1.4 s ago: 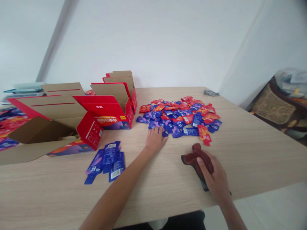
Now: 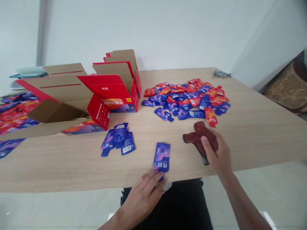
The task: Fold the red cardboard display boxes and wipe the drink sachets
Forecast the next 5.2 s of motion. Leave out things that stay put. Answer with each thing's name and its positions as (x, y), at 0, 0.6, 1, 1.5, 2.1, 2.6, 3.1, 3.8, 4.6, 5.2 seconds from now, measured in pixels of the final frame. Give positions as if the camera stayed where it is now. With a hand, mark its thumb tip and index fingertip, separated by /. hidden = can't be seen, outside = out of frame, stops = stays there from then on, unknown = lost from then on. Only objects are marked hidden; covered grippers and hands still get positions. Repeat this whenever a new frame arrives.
brown cloth: (200, 138) (163, 130) (158, 148) (154, 160) (153, 160) (175, 128) (193, 144) (196, 142) (155, 156) (155, 156)
blue drink sachet: (162, 158) (160, 158) (160, 163) (160, 155) (160, 155) (161, 157) (160, 167) (163, 157) (163, 150) (163, 153)
left hand: (162, 191)/(166, 181) (157, 192)/(165, 183) (156, 192)/(165, 182) (156, 191)/(164, 182) (156, 191)/(165, 182) (162, 191)/(166, 180) (159, 187)/(166, 180) (164, 152)/(164, 142) (160, 187)/(168, 178) (160, 186)/(167, 178)
right hand: (201, 139)/(204, 129) (165, 136)/(162, 128) (160, 155)/(155, 148) (158, 167)/(152, 159) (159, 165)/(153, 156) (176, 132)/(176, 121) (193, 146)/(195, 136) (198, 143)/(202, 134) (161, 164)/(156, 154) (161, 159)/(156, 148)

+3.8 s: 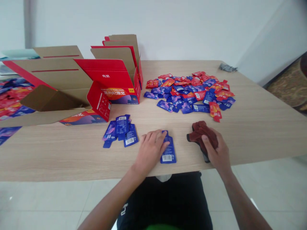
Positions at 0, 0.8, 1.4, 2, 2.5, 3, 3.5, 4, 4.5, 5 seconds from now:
brown cloth: (201, 136) (160, 149) (160, 148) (166, 139) (167, 121) (203, 138) (204, 138) (202, 138) (164, 141) (159, 149)
blue drink sachet: (167, 149) (167, 143) (167, 146) (167, 153) (166, 149) (170, 152) (168, 143) (168, 146) (167, 152) (168, 143)
left hand: (169, 145)/(168, 135) (165, 178)/(172, 170) (165, 178)/(172, 170) (165, 177)/(172, 170) (170, 178)/(173, 169) (172, 143)/(167, 131) (174, 137)/(172, 126) (172, 175)/(174, 163) (164, 179)/(172, 170) (164, 178)/(172, 169)
right hand: (204, 137)/(208, 128) (165, 157)/(161, 147) (166, 152)/(161, 141) (168, 145)/(164, 133) (170, 126)/(167, 118) (203, 139)/(208, 129) (206, 141)/(210, 131) (204, 139)/(208, 130) (166, 147)/(162, 140) (166, 154)/(160, 145)

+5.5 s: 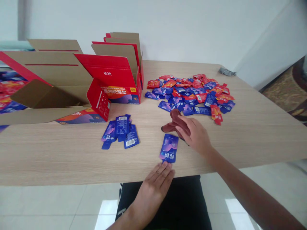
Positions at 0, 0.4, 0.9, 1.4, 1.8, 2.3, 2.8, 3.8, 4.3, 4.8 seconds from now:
brown cloth: (177, 124) (168, 133) (195, 133) (198, 133) (197, 134) (205, 130) (207, 129) (207, 130) (166, 150) (167, 148)
blue drink sachet: (169, 148) (169, 151) (169, 149) (164, 165) (121, 119) (123, 126) stops
blue drink sachet: (167, 107) (167, 107) (167, 107) (167, 107) (167, 107) (167, 107) (169, 108) (169, 150) (172, 153) (170, 157)
left hand: (167, 181)/(175, 173) (167, 182)/(175, 173) (176, 183)/(177, 161) (149, 175)/(159, 167) (119, 132)/(125, 125) (167, 128)/(164, 127) (175, 119)/(171, 110) (163, 183)/(170, 169) (163, 184)/(171, 173) (161, 183)/(171, 173)
right hand: (176, 132)/(175, 120) (171, 139)/(167, 131) (196, 136)/(199, 125) (201, 135)/(204, 126) (200, 136)/(202, 127) (208, 132)/(212, 124) (210, 129)/(212, 122) (210, 130)/(213, 123) (167, 158)/(162, 148) (172, 152)/(168, 141)

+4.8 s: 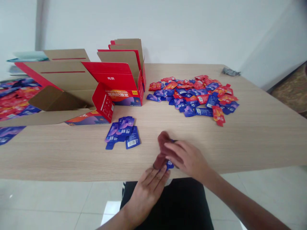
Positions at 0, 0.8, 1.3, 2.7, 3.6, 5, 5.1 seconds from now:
brown cloth: (166, 149) (163, 151) (171, 137) (204, 134) (190, 143) (169, 140) (172, 131)
blue drink sachet: (170, 158) (169, 157) (168, 156) (172, 169) (169, 152) (168, 159) (168, 157)
left hand: (161, 184)/(170, 174) (161, 184)/(170, 174) (162, 184)/(170, 174) (166, 158)/(165, 146) (176, 180)/(178, 168) (169, 184)/(174, 175) (169, 184)/(174, 176)
right hand: (171, 153)/(167, 142) (166, 160)/(161, 151) (173, 144)/(171, 132) (206, 136)/(210, 127) (187, 150)/(186, 144) (169, 143)/(167, 137) (172, 134)/(170, 128)

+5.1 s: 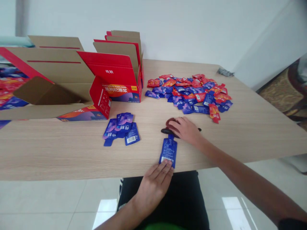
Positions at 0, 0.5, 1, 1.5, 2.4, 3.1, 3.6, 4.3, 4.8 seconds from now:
brown cloth: (172, 127) (168, 137) (165, 150) (195, 130) (208, 142) (208, 142) (207, 142) (206, 142) (210, 141)
blue drink sachet: (168, 152) (168, 154) (170, 159) (170, 150) (150, 134) (122, 125) stops
blue drink sachet: hidden hidden hidden hidden hidden hidden hidden (179, 105) (175, 138)
left hand: (170, 178)/(174, 170) (169, 177)/(174, 169) (169, 176)/(174, 170) (174, 154)/(172, 147) (153, 124)/(149, 125) (126, 119)/(123, 113) (147, 108)/(146, 108) (184, 117)/(181, 110) (182, 165)/(179, 150)
right hand: (172, 130)/(170, 124) (168, 139)/(166, 133) (165, 153)/(163, 147) (197, 129)/(201, 120) (210, 140)/(217, 134) (209, 140)/(216, 135) (209, 140)/(214, 134) (209, 140)/(213, 135) (215, 140)/(219, 135)

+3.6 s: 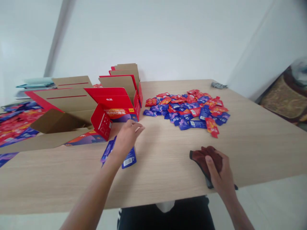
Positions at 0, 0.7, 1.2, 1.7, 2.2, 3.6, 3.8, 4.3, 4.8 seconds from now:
brown cloth: (206, 160) (205, 160) (210, 160) (203, 157) (176, 148) (176, 139) (164, 167) (177, 139) (176, 143)
blue drink sachet: hidden (175, 122) (173, 158) (173, 167) (171, 168) (171, 168) (169, 177) (171, 167) (171, 166)
left hand: (143, 129)/(142, 129) (181, 133)/(178, 127) (181, 190)/(177, 172) (168, 209)/(176, 194) (166, 210)/(175, 196) (167, 209)/(174, 195) stops
right hand: (207, 159)/(213, 151) (208, 158)/(212, 152) (213, 158)/(219, 151) (202, 158)/(207, 148) (176, 150)/(174, 144) (175, 143)/(176, 136) (167, 170)/(166, 161) (175, 144)/(177, 136) (176, 147)/(177, 140)

